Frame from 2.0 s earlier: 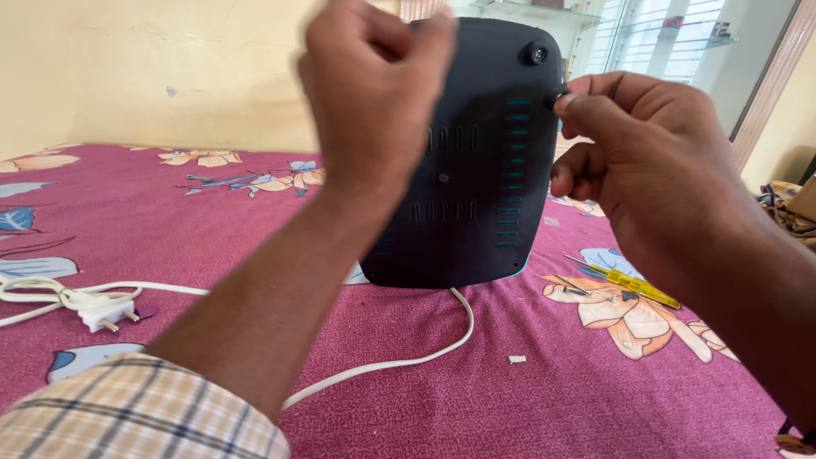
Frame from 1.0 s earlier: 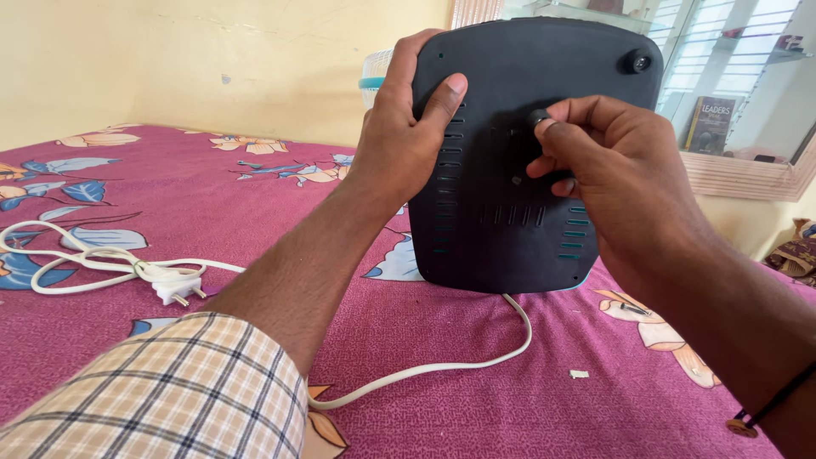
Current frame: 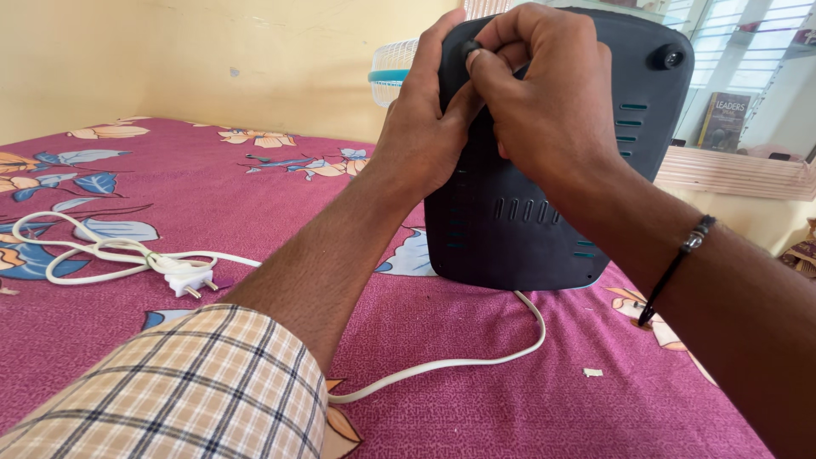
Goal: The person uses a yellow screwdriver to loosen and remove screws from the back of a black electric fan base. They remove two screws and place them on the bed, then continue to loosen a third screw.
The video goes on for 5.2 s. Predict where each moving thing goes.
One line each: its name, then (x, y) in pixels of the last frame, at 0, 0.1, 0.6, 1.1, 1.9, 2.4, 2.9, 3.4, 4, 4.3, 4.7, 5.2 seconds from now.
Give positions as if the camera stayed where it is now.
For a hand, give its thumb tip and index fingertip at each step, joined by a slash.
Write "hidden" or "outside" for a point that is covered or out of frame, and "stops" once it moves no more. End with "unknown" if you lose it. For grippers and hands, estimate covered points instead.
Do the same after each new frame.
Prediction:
table fan with black base: (542, 185) (542, 187) (537, 168) (539, 166) (533, 155) (530, 153) (527, 163) stops
black rubber foot with screw: (471, 51) (472, 50) (477, 47) (482, 43) (507, 51) stops
yellow screwdriver: hidden hidden hidden hidden hidden (708, 297) (759, 261) (788, 128) (756, 108) (615, 94) (595, 86) (586, 86)
left hand: (486, 82)/(457, 13) (489, 84)/(457, 10) (490, 88)/(468, 18) (501, 82)/(476, 10) (488, 82)/(433, 17) (505, 91)/(437, 26) (524, 92)/(479, 36) (528, 85)/(507, 56) (530, 82)/(510, 53) (531, 88)/(509, 47) (541, 87)/(509, 44) (538, 90)/(510, 47)
right hand: (476, 55)/(478, 57) (478, 54)/(478, 59) (479, 51)/(488, 70) (490, 46)/(526, 57) (630, 234)/(649, 264) (699, 306)/(724, 288) (733, 271)/(747, 270) (769, 143)/(754, 123) (705, 116)/(694, 91) (574, 95)/(572, 84) (574, 84)/(562, 60) (564, 84)/(557, 65)

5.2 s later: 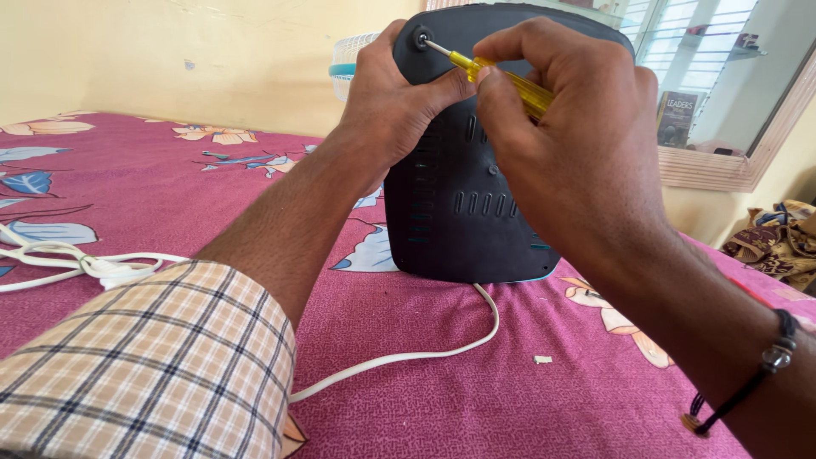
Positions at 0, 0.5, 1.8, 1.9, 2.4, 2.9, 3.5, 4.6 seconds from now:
table fan with black base: (482, 153) (488, 154) (493, 153) (493, 154) (502, 150) (503, 154) (470, 169) (509, 149)
yellow screwdriver: (490, 74) (494, 70) (499, 69) (498, 70) (502, 59) (503, 56) (484, 66) (486, 40)
left hand: (480, 83)/(454, 41) (483, 90)/(455, 40) (488, 86)/(459, 44) (489, 88)/(457, 42) (505, 77)/(471, 40) (511, 77)/(472, 40) (509, 78)/(457, 53) (506, 81)/(469, 47)
right hand: (492, 76)/(487, 57) (510, 65)/(497, 62) (508, 56)/(495, 49) (514, 65)/(500, 61) (500, 59)/(511, 59) (502, 52)/(490, 29) (489, 55)/(480, 55) (507, 40)/(511, 36)

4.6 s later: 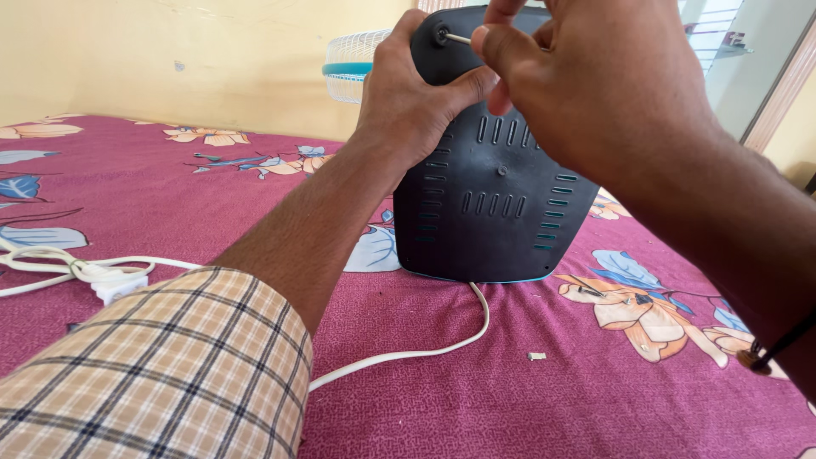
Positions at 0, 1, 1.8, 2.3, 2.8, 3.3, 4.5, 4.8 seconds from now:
yellow screwdriver: (474, 43) (491, 55) (488, 48) (497, 63) (524, 64) (518, 69) (532, 101) (510, 68)
left hand: (496, 83)/(459, 50) (503, 87)/(454, 50) (504, 69)/(454, 37) (519, 75)/(468, 48) (513, 80)/(467, 37) (520, 84)/(471, 52) stops
right hand: (495, 43)/(499, 40) (486, 69)/(499, 54) (506, 42)/(478, 28) (532, 51)/(502, 51) (512, 75)/(504, 58) (505, 77)/(500, 51) (523, 66)/(506, 76) (512, 85)/(505, 65)

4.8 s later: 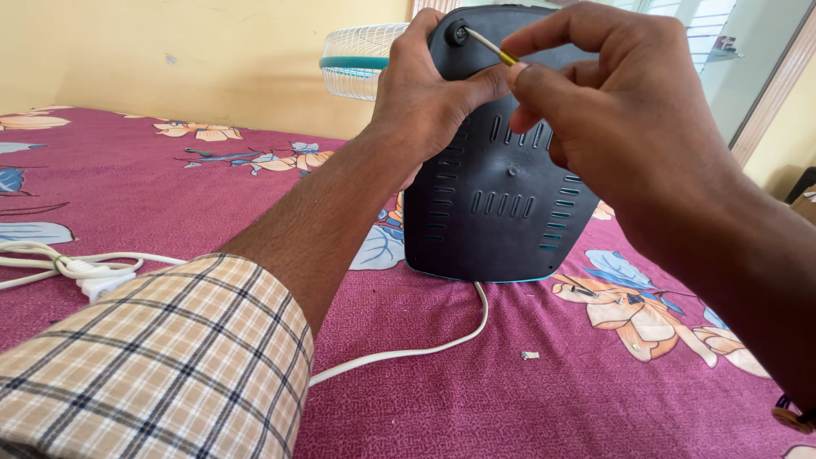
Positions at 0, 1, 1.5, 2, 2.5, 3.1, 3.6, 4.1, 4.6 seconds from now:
yellow screwdriver: (514, 64) (506, 60) (505, 75) (542, 92) (512, 59) (501, 48) (501, 67) (543, 79) (532, 69)
left hand: (517, 84)/(470, 52) (520, 82)/(471, 52) (506, 89)/(459, 52) (511, 85)/(462, 53) (521, 79)/(468, 47) (516, 93)/(468, 50) (494, 92)/(456, 59) (518, 76)/(471, 44) (516, 55)/(470, 52)
right hand: (516, 80)/(509, 60) (524, 78)/(513, 59) (511, 63)/(488, 66) (531, 55)/(529, 69) (518, 68)/(515, 56) (523, 54)/(530, 58) (535, 83)/(499, 59) (550, 81)/(516, 69) (541, 80)/(541, 61)

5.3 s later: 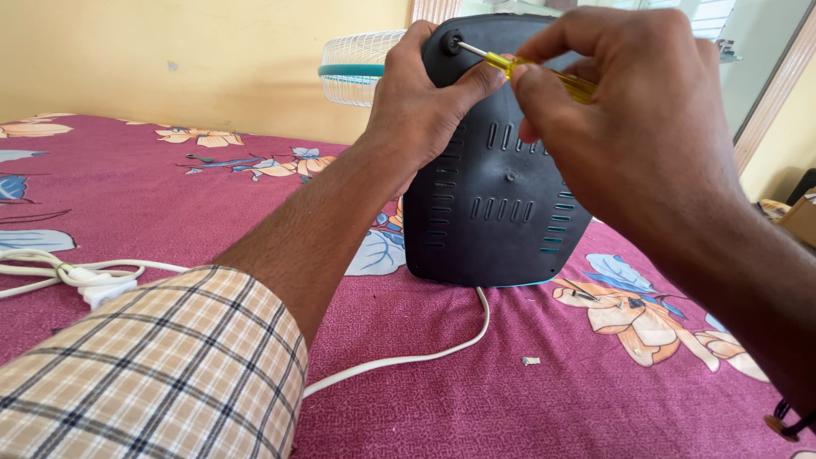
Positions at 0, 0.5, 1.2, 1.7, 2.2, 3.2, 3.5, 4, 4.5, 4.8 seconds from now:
table fan with black base: (511, 157) (506, 156) (507, 160) (510, 157) (509, 156) (495, 162) (511, 158) stops
yellow screwdriver: (523, 69) (507, 67) (535, 107) (536, 75) (527, 71) (505, 90) (555, 95) (580, 52) (543, 69) (540, 72)
right hand: (532, 71)/(523, 61) (525, 57)/(507, 76) (552, 85)/(527, 101) (535, 86)/(521, 57) (533, 82)/(515, 54) (530, 78)/(512, 80) (572, 76)/(560, 95) (582, 72)/(587, 55) (547, 77)/(549, 60) (545, 82)/(548, 70)

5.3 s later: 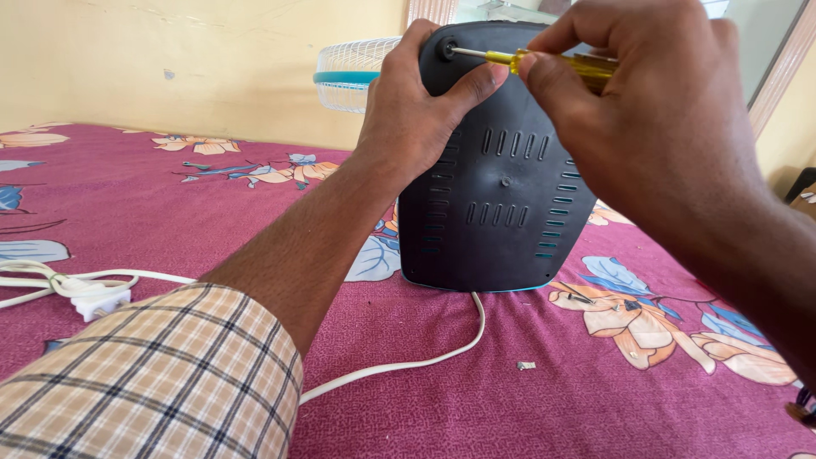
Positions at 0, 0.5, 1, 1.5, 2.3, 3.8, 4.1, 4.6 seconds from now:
table fan with black base: (506, 161) (490, 164) (505, 162) (505, 157) (481, 164) (474, 159) stops
yellow screwdriver: (525, 62) (500, 111) (558, 106) (579, 103) (684, 123) (653, 101) (650, 94) (614, 115)
left hand: (502, 76)/(462, 58) (504, 78)/(453, 61) (495, 74)/(443, 57) (489, 56)/(440, 31) (566, 66)/(520, 11) (569, 61)/(531, 43) stops
right hand: (534, 59)/(539, 51) (531, 102)/(480, 113) (583, 93)/(544, 121) (601, 103)/(582, 111) (684, 132)/(684, 119) (648, 106)/(654, 90) (648, 83)/(643, 86) (657, 131)/(614, 127)

